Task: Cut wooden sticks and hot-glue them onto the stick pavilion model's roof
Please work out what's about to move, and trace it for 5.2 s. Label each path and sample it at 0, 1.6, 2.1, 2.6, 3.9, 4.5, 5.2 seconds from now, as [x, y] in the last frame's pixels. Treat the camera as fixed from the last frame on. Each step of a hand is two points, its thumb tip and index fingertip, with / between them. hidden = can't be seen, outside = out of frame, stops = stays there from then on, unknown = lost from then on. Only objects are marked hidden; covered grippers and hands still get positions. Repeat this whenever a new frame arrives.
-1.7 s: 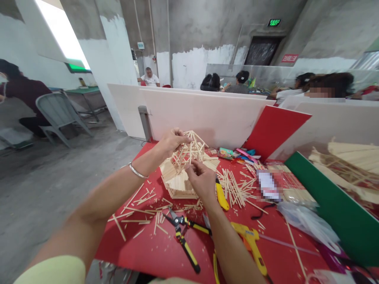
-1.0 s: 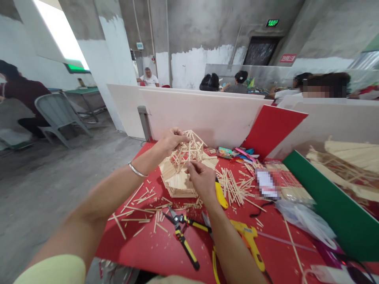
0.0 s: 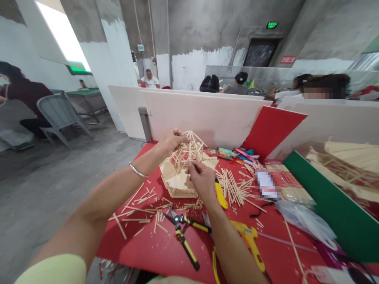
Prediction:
yellow hot glue gun: [248, 234] [248, 234] [248, 234] [248, 234] [257, 213] [248, 155] [230, 141]
left hand: [192, 140]/[181, 137] [194, 138]/[181, 136] [192, 140]/[182, 136] [192, 141]/[181, 136] [192, 140]/[184, 138] [191, 142]/[186, 142] [188, 151]/[188, 142]
right hand: [190, 163]/[186, 165] [191, 162]/[186, 165] [194, 170]/[189, 170] [217, 189]/[211, 186] [255, 227]/[260, 226] [249, 175]/[250, 174] unknown

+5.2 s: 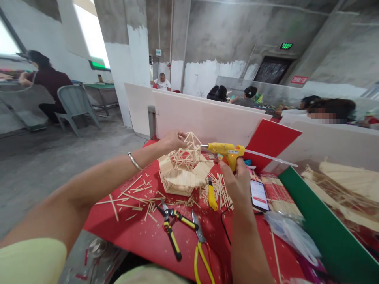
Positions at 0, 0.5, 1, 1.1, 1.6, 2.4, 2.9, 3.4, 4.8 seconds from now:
yellow hot glue gun: [222, 143] [215, 137] [209, 134] [208, 133] [206, 128] [197, 124] [197, 124] [198, 124] [197, 140]
left hand: [187, 148]/[188, 141] [183, 150]/[186, 145] [180, 148]/[179, 149] [180, 149]/[179, 150] [174, 157]/[176, 155] [183, 156]/[184, 155] [184, 155]/[184, 159] [185, 156]/[185, 159] [180, 162]/[178, 166]

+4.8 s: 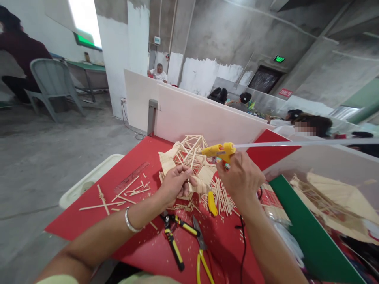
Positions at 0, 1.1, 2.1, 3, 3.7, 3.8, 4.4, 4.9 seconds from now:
yellow hot glue gun: [221, 151] [218, 152] [220, 154] [231, 154] [227, 153] [227, 153] [227, 151] [223, 143]
left hand: [194, 170]/[190, 173] [195, 169]/[191, 173] [196, 168]/[192, 172] [201, 160]/[197, 165] stops
right hand: [225, 160]/[230, 160] [223, 162]/[228, 161] [224, 164]/[228, 163] [230, 162]/[237, 162] [228, 160]/[234, 161] [227, 160]/[234, 161] [226, 158]/[233, 158] [220, 151]/[228, 150]

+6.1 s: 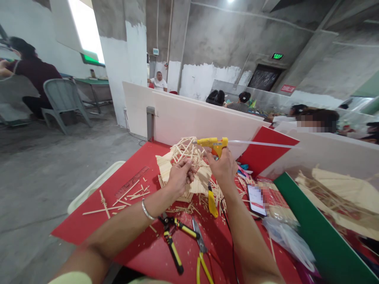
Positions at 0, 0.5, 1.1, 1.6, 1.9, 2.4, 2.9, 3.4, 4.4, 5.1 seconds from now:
yellow hot glue gun: [214, 144] [214, 144] [214, 144] [214, 143] [214, 143] [214, 143] [214, 144] [215, 145] [274, 268] [235, 239]
left hand: [194, 159]/[193, 163] [194, 159]/[193, 163] [194, 159]/[193, 163] [194, 159]/[193, 163] [194, 160]/[193, 162] [193, 160]/[193, 163] [193, 160]/[192, 164] [189, 165]/[192, 169] [198, 221]/[200, 228] [199, 251]/[200, 255]
right hand: [210, 150]/[221, 148] [210, 150]/[221, 149] [210, 150]/[220, 150] [210, 150]/[220, 151] [210, 151]/[220, 151] [211, 150]/[220, 150] [210, 151]/[220, 150] [210, 152]/[220, 150] [261, 270]/[264, 268] [228, 250]/[231, 246]

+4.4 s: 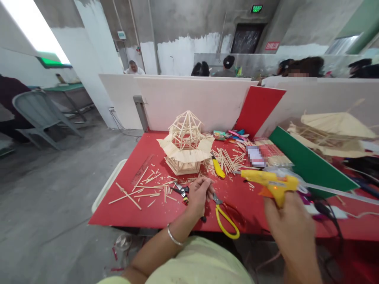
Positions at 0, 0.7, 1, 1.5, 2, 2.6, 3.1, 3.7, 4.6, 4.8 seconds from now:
yellow hot glue gun: [274, 183] [236, 188] [233, 186] [232, 187] stops
thin wooden stick: hidden [207, 207] [204, 203] hidden hidden [183, 122] [185, 116] [188, 116] [190, 123] [185, 172]
left hand: [209, 179]/[212, 184] [215, 202]/[217, 205] [212, 199]/[214, 203] [214, 200]/[215, 205] [187, 151]/[185, 154] [186, 125]/[186, 129] [189, 119]/[186, 128] [190, 120]/[186, 128] [191, 132]/[188, 137] [189, 166]/[186, 169]
right hand: [266, 195]/[268, 194] [239, 199]/[241, 195] [238, 195]/[240, 191] [237, 195]/[239, 193] [238, 195]/[239, 190] [239, 198]/[238, 193] [234, 188]/[234, 180] [231, 186]/[229, 178] [217, 195]/[213, 187] [195, 214]/[199, 189]

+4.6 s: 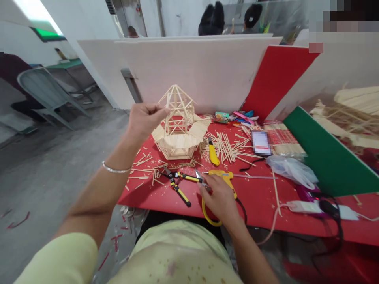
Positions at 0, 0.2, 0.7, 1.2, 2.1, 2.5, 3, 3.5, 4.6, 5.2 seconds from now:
yellow hot glue gun: [224, 176] [224, 176] [224, 176] [224, 176] [224, 176] [224, 176] [224, 176] [224, 176] [222, 177] [230, 97]
black and yellow snips: [176, 181] [176, 181] [173, 182] [161, 181] [156, 185] [170, 184] [178, 186] stops
thin wooden stick: [166, 101] [160, 161] [144, 171] [142, 171] [136, 183] [135, 184] [168, 134] [181, 142] [177, 149] [174, 107]
left hand: [169, 113]/[166, 119] [165, 153]/[163, 157] [145, 171]/[146, 172] [141, 174]/[145, 168] [138, 183]/[144, 176] [137, 180]/[138, 180] [172, 125]/[169, 130] [185, 138]/[180, 140] [178, 139]/[176, 143] [170, 109]/[169, 116]
right hand: [199, 185]/[198, 176] [179, 200]/[185, 176] [178, 190]/[178, 185] [164, 199]/[158, 180] [161, 198]/[157, 188] [175, 197]/[175, 180] [173, 144]/[174, 143] [216, 158]/[212, 154] [228, 188]/[231, 183] [214, 116]/[226, 107]

